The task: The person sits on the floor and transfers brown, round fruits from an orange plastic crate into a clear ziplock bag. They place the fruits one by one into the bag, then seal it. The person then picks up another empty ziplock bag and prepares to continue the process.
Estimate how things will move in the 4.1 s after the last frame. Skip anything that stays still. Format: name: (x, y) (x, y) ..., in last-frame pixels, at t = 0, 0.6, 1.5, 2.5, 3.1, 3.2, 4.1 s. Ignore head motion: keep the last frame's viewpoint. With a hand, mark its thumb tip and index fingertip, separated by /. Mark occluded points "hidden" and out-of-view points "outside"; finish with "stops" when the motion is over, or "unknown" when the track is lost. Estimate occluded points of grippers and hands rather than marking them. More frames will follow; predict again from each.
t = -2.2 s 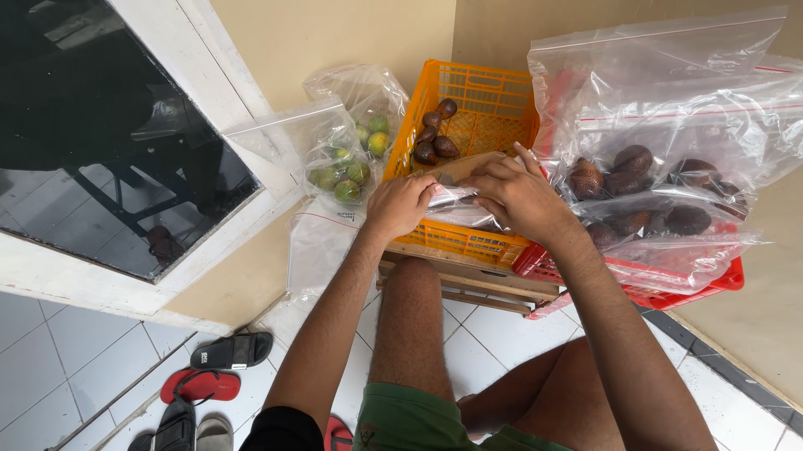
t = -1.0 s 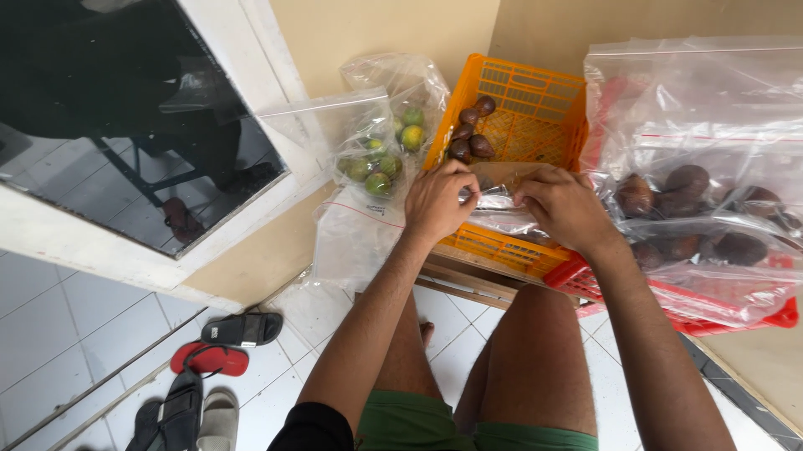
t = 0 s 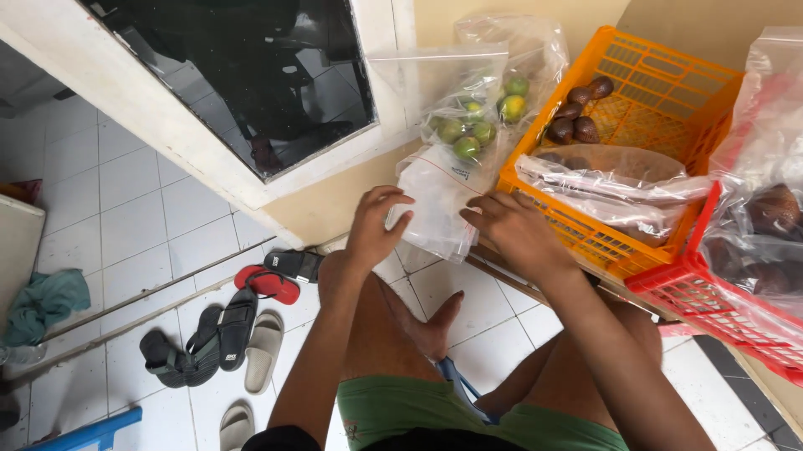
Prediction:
empty clear ziplock bag: (437, 204) (435, 199) (442, 202) (447, 201) (688, 258) (744, 294) (647, 171)
left hand: (410, 214)/(413, 201) (453, 203)/(461, 198) (426, 173)/(435, 166) (443, 139)/(452, 125) (738, 258)/outside outside (571, 232)/(581, 131)
right hand: (487, 229)/(467, 219) (467, 201)/(469, 190) (448, 224)/(450, 203) (472, 231)/(469, 219) (780, 239)/(775, 244) outside (745, 198)/(733, 186)

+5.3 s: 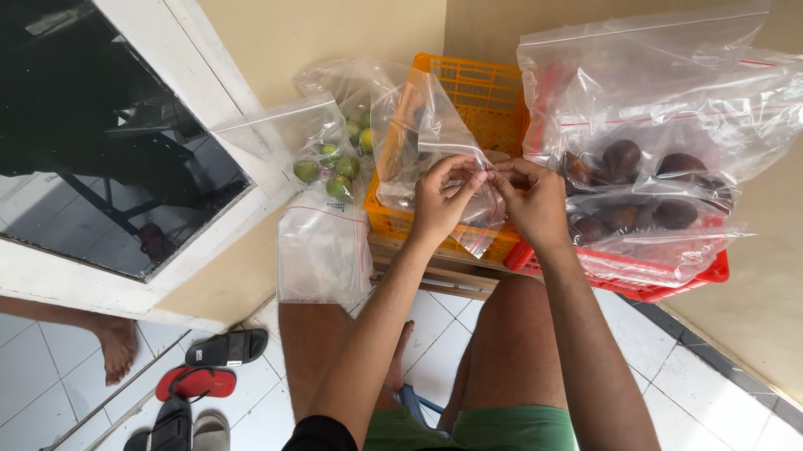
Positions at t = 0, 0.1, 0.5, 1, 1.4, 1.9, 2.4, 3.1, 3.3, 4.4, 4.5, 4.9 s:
empty clear ziplock bag: (437, 144) (437, 145) (431, 146) (439, 140) (452, 137) (440, 140) (447, 126) (473, 188) (474, 204) (554, 86) (455, 138) (461, 165)
left hand: (485, 172)/(475, 158) (482, 172)/(474, 155) (481, 174)/(476, 166) (491, 196)/(487, 176) (486, 181)/(490, 182) (379, 96)/(387, 95) (517, 165)/(516, 139) (422, 192)/(432, 187) (389, 184)/(402, 191) (400, 149)/(397, 159) (390, 156)/(388, 158) (403, 192)/(398, 185)
right hand: (489, 174)/(487, 168) (487, 166)/(479, 162) (481, 182)/(484, 173) (482, 177)/(492, 171) (477, 180)/(489, 178) (507, 187)/(512, 178) (515, 174)/(521, 141) (543, 205)/(546, 204) (566, 203)/(562, 199) (589, 212)/(590, 169) (512, 180)/(520, 187) (498, 193)/(510, 178)

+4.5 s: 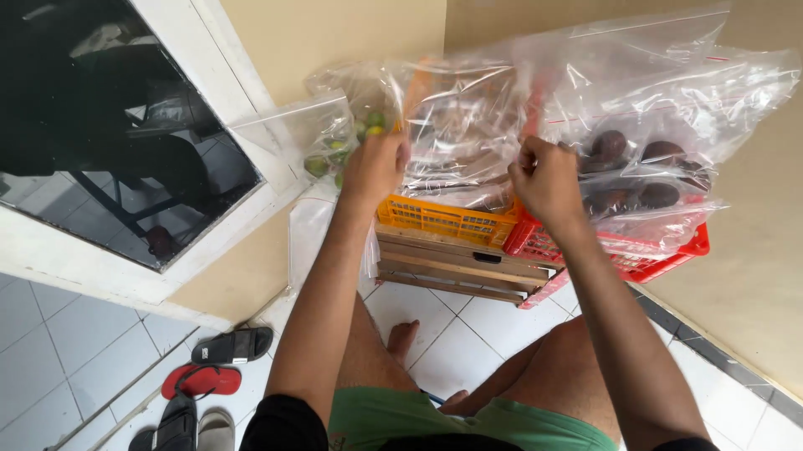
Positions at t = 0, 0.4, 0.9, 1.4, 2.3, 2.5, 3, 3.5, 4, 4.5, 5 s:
empty clear ziplock bag: (462, 125) (467, 148) (455, 168) (458, 181) (458, 155) (454, 173) (456, 174) (456, 180) (439, 195) (439, 177) (449, 178)
left hand: (403, 140)/(401, 142) (414, 174)/(409, 168) (387, 173)/(394, 170) (387, 169)/(384, 170) (386, 196)/(377, 174) (389, 181)/(375, 182) (409, 210)/(399, 196) (399, 198)/(400, 189) (359, 197)/(369, 200) (387, 202)/(365, 193) (396, 208)/(378, 191)
right hand: (513, 166)/(521, 171) (502, 174)/(512, 160) (531, 183)/(530, 175) (530, 187)/(516, 176) (517, 192)/(532, 154) (532, 193)/(524, 174) (515, 186)/(526, 178) (534, 184)/(527, 179) (510, 193)/(502, 189) (506, 191)/(512, 161) (513, 184)/(522, 166)

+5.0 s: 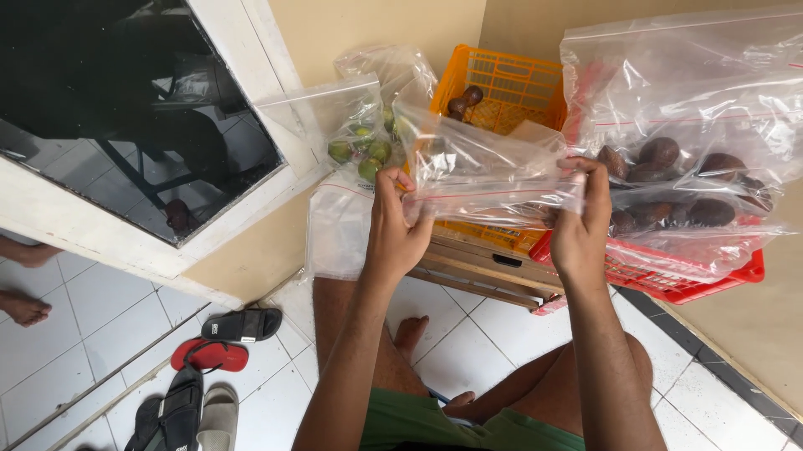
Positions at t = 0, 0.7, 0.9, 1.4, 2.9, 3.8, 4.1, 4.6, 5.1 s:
empty clear ziplock bag: (487, 175) (493, 211) (486, 222) (493, 227) (485, 247) (487, 233) (490, 238) (496, 245) (493, 244)
left hand: (426, 203)/(409, 184) (412, 204)/(419, 193) (407, 209)/(412, 182) (408, 221)/(411, 199) (419, 214)/(407, 196) (422, 214)/(419, 197) (410, 217)/(416, 200) (424, 215)/(426, 226) (438, 226)/(419, 191)
right hand: (558, 187)/(569, 167) (562, 217)/(549, 199) (556, 243)/(550, 220) (581, 229)/(583, 207) (567, 267)/(555, 228) (568, 240)/(580, 242) (572, 243)/(594, 234) (545, 261)/(559, 235) (575, 230)/(547, 223)

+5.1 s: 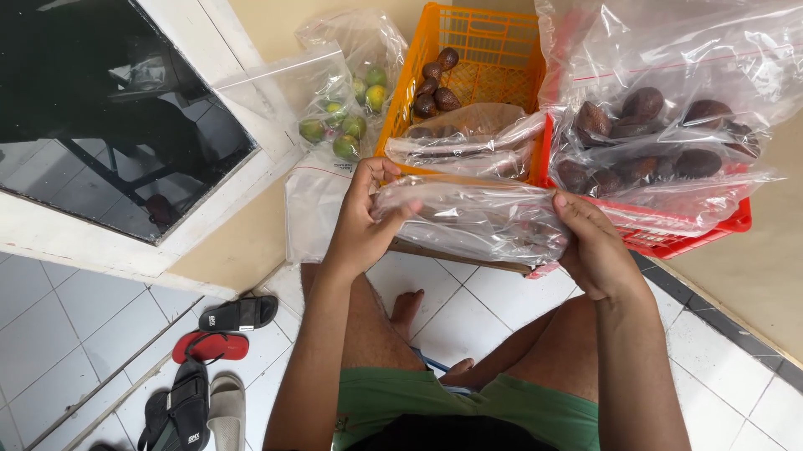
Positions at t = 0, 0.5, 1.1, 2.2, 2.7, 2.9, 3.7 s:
empty clear ziplock bag: (474, 219) (460, 211) (455, 209) (470, 220) (465, 208) (463, 205) (459, 163)
left hand: (415, 206)/(393, 170) (416, 175)/(405, 167) (403, 213)/(402, 194) (359, 209)/(389, 175) (394, 225)/(412, 230) (414, 233)/(420, 199) (392, 212)/(402, 182)
right hand: (558, 198)/(530, 193) (505, 223)/(497, 212) (486, 236)/(475, 198) (585, 238)/(576, 183) (534, 211)/(522, 199) (501, 242)/(512, 193) (540, 197)/(522, 154)

